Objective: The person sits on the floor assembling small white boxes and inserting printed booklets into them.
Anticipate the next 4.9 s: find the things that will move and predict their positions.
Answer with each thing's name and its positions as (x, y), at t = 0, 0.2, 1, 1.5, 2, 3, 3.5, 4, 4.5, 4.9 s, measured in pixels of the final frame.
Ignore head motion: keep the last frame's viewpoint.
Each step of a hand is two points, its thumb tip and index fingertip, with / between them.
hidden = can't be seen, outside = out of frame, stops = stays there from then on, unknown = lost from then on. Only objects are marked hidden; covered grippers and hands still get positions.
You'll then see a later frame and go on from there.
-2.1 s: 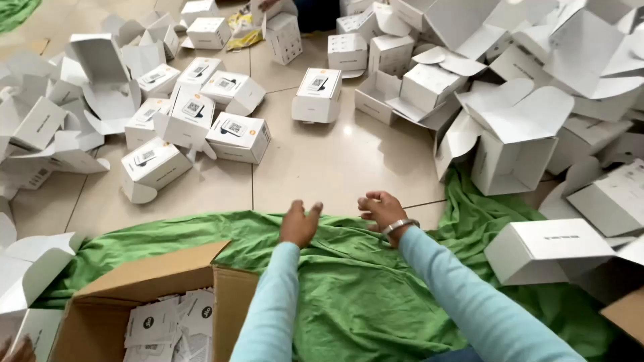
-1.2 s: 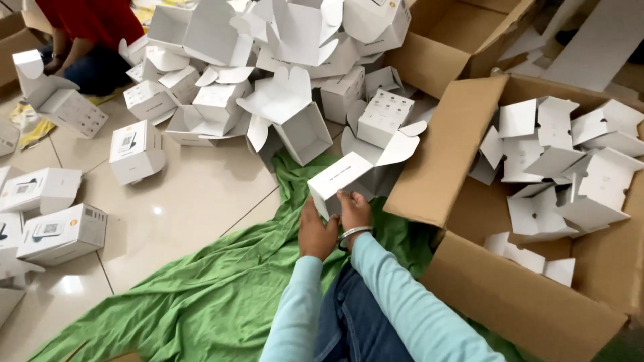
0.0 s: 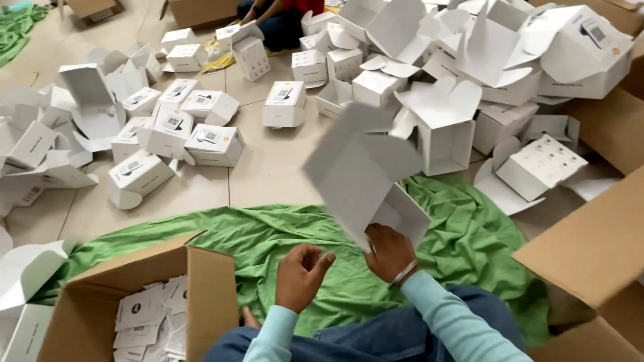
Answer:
white box with hinged lid: (367, 181) (333, 226) (322, 247) (321, 247) (312, 248) (303, 261) (301, 262) (311, 257) stops
left hand: (336, 257)/(316, 245) (356, 294)/(345, 288) (334, 246)/(300, 243) (327, 255)/(300, 258) (322, 248)/(303, 247) (352, 261)/(339, 223) (347, 247)/(339, 219) (348, 234)/(352, 235) (486, 264)/(496, 273) (488, 297)/(489, 299)
right hand: (366, 244)/(367, 234) (356, 254)/(348, 246) (354, 272)/(342, 268) (360, 267)/(351, 261) (352, 250)/(353, 248) (360, 245)/(357, 234) (352, 243)/(352, 229) (387, 230)/(392, 218) (514, 285)/(516, 279) (573, 302)/(569, 298)

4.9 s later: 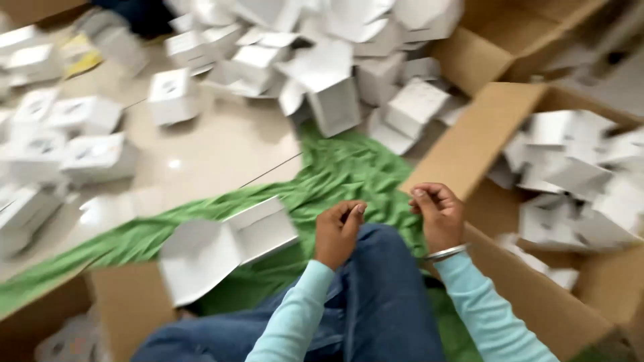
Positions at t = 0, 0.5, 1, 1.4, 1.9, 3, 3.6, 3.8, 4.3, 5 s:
Jio booklet with cards: hidden hidden hidden hidden (9, 341) (15, 329) (44, 326) (46, 327) (70, 298) outside
left hand: (359, 208)/(362, 210) outside/(101, 361) outside outside outside outside outside outside (26, 361)/(32, 346) outside
right hand: (416, 191)/(414, 190) (117, 319)/(114, 319) outside/(38, 331) outside (42, 320)/(38, 287) (29, 325)/(29, 325) (54, 320)/(48, 316) (57, 323)/(50, 319) (82, 294)/(68, 286) outside

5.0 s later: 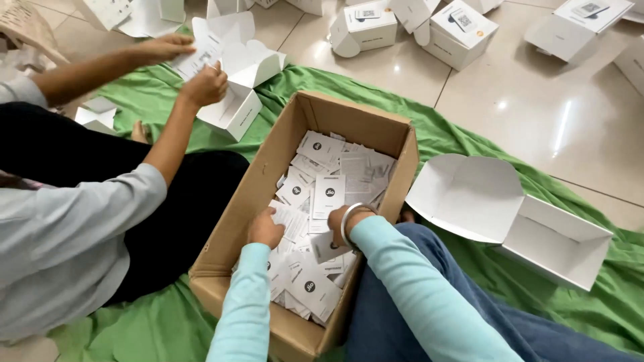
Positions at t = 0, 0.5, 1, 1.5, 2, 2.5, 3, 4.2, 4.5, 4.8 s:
Jio booklet with cards: (328, 245) (315, 203) (338, 173) (332, 184) (329, 200) (338, 178) (331, 197) (414, 174) (535, 195) (631, 238)
left hand: (286, 223)/(274, 209) (293, 206)/(291, 207) (288, 187)/(293, 176) (302, 187)/(309, 179) (318, 193)/(324, 189) (282, 194)/(283, 196) (315, 218)/(298, 214) (323, 213)/(310, 210) (448, 167)/(443, 162) (593, 209)/(586, 203)
right hand: (337, 233)/(330, 224) (333, 207)/(328, 199) (346, 174)/(343, 169) (340, 181)/(341, 173) (339, 191)/(339, 177) (353, 169)/(350, 163) (343, 188)/(338, 181) (423, 168)/(418, 162) (536, 188)/(532, 180) (622, 233)/(620, 224)

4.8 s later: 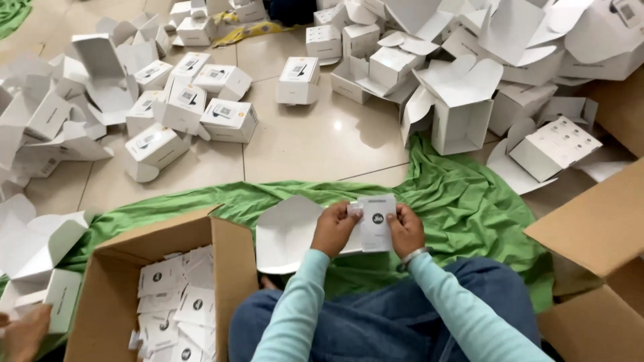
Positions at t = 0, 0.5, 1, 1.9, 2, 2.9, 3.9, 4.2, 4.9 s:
Jio booklet with cards: (376, 222) (362, 208) (342, 209) (349, 220) (350, 220) (358, 240) stops
left hand: (357, 212)/(354, 209) (340, 197)/(346, 198) (332, 200)/(333, 203) (330, 217)/(334, 213) (329, 219)/(334, 214) (336, 213)/(339, 216) (374, 212)/(379, 226) (529, 274)/(532, 292) outside
right hand: (387, 212)/(384, 207) (372, 203)/(369, 197) (353, 219)/(353, 218) (371, 224)/(370, 223) (371, 220)/(369, 220) (366, 233)/(373, 235) (484, 238)/(470, 223) (635, 352)/(608, 326) outside

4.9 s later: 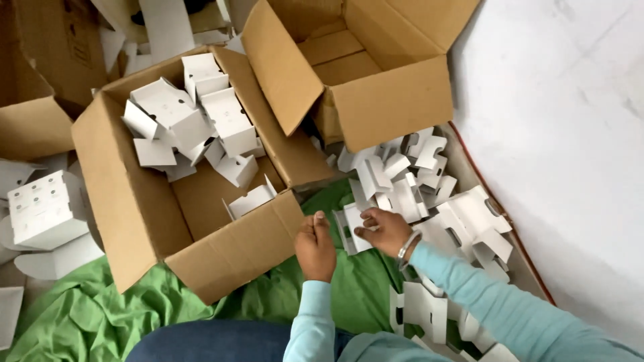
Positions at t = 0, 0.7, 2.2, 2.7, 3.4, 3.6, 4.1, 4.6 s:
small folded white cardboard insert: (352, 227) (331, 222) (305, 299) stops
left hand: (319, 214)/(326, 227) (296, 235)/(296, 235) outside outside outside outside outside outside
right hand: (357, 231)/(362, 217) (359, 221)/(359, 215) outside outside outside outside outside outside

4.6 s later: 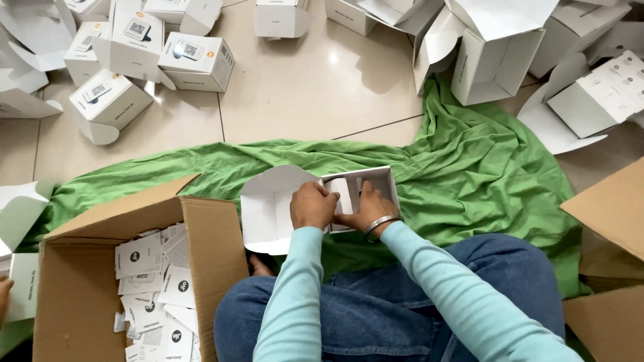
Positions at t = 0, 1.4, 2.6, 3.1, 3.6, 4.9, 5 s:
folded white cardboard insert: (343, 196) (354, 192) hidden (502, 267) hidden hidden hidden
white cardboard divider with holes: hidden hidden outside outside (418, 211) (343, 197) (343, 200)
left hand: (337, 194)/(327, 199) (349, 197)/(340, 198) outside outside (410, 222)/(404, 215) (336, 205)/(328, 203) (330, 206)/(321, 201)
right hand: (333, 219)/(367, 185) (355, 205)/(361, 193) outside outside (416, 253)/(454, 186) (357, 221)/(346, 207) (356, 215)/(346, 205)

